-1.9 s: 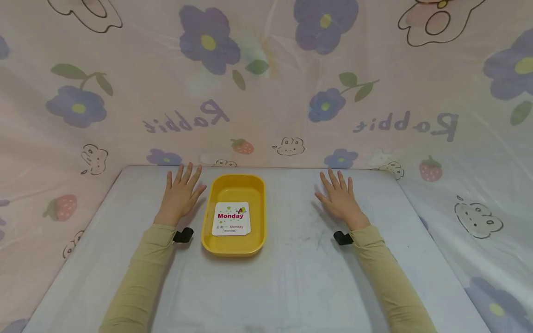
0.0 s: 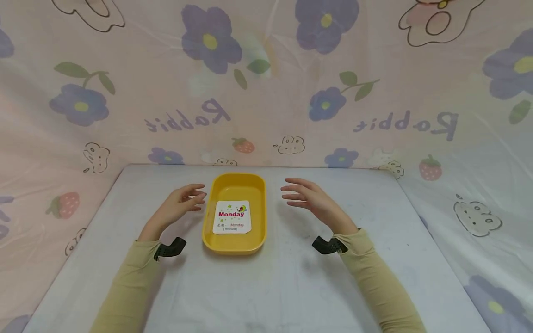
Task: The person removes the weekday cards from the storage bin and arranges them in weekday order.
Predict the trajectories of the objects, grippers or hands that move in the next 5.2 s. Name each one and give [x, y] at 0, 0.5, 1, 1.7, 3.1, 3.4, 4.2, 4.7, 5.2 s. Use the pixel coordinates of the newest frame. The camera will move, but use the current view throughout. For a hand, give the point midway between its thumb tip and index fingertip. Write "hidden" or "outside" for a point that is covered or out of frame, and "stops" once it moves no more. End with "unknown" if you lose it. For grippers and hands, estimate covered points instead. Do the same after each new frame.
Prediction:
right hand: [290, 183] [271, 182] [251, 194] [246, 201] [245, 199] [243, 200] [242, 204] [243, 203] [245, 198]

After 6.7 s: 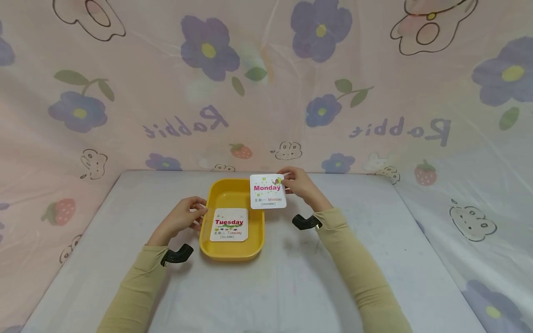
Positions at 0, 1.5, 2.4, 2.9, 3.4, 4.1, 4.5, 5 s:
white Monday card: [267, 191] [281, 199] stops
right hand: [281, 178] [297, 191] [297, 191] [297, 192] [297, 193] [287, 186] [268, 189] [244, 198]

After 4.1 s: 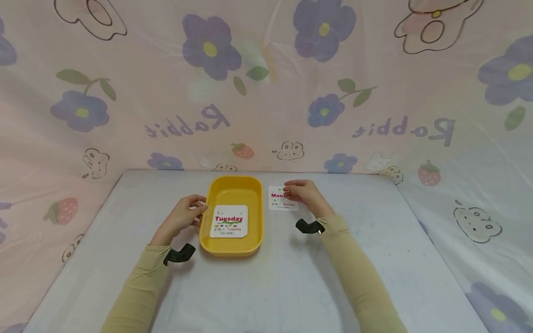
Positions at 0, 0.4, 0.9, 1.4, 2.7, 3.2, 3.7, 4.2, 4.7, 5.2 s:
right hand: [288, 186] [269, 189] [246, 198] [238, 204] [240, 201] [239, 205] [238, 205] [241, 203] [245, 202] [246, 201]

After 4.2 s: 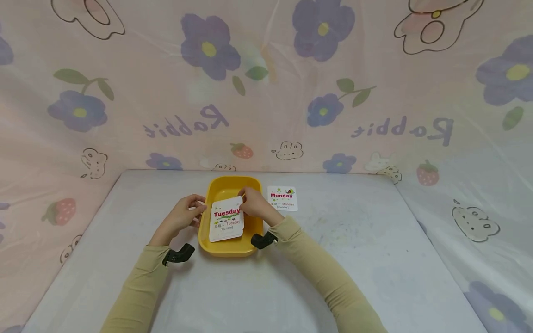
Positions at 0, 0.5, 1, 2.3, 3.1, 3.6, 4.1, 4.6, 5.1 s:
white Tuesday card: [227, 216] [230, 215] [230, 215] [251, 195] [289, 192] [302, 196] [313, 197] stops
right hand: [241, 203] [244, 202] [245, 201] [266, 182] [305, 182] [317, 186] [328, 188] stops

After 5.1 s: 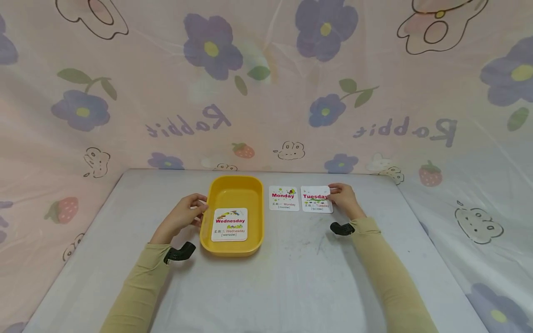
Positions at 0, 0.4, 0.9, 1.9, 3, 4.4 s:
right hand: [331, 192] [331, 194] [330, 195] [325, 186] [272, 182] [235, 200]

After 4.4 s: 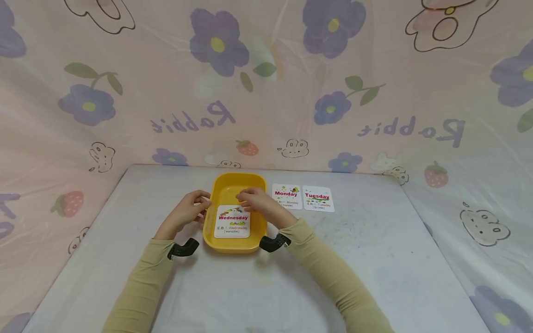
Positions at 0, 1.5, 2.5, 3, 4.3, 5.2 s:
right hand: [239, 197] [241, 198] [241, 202] [240, 207] [241, 208] [245, 201]

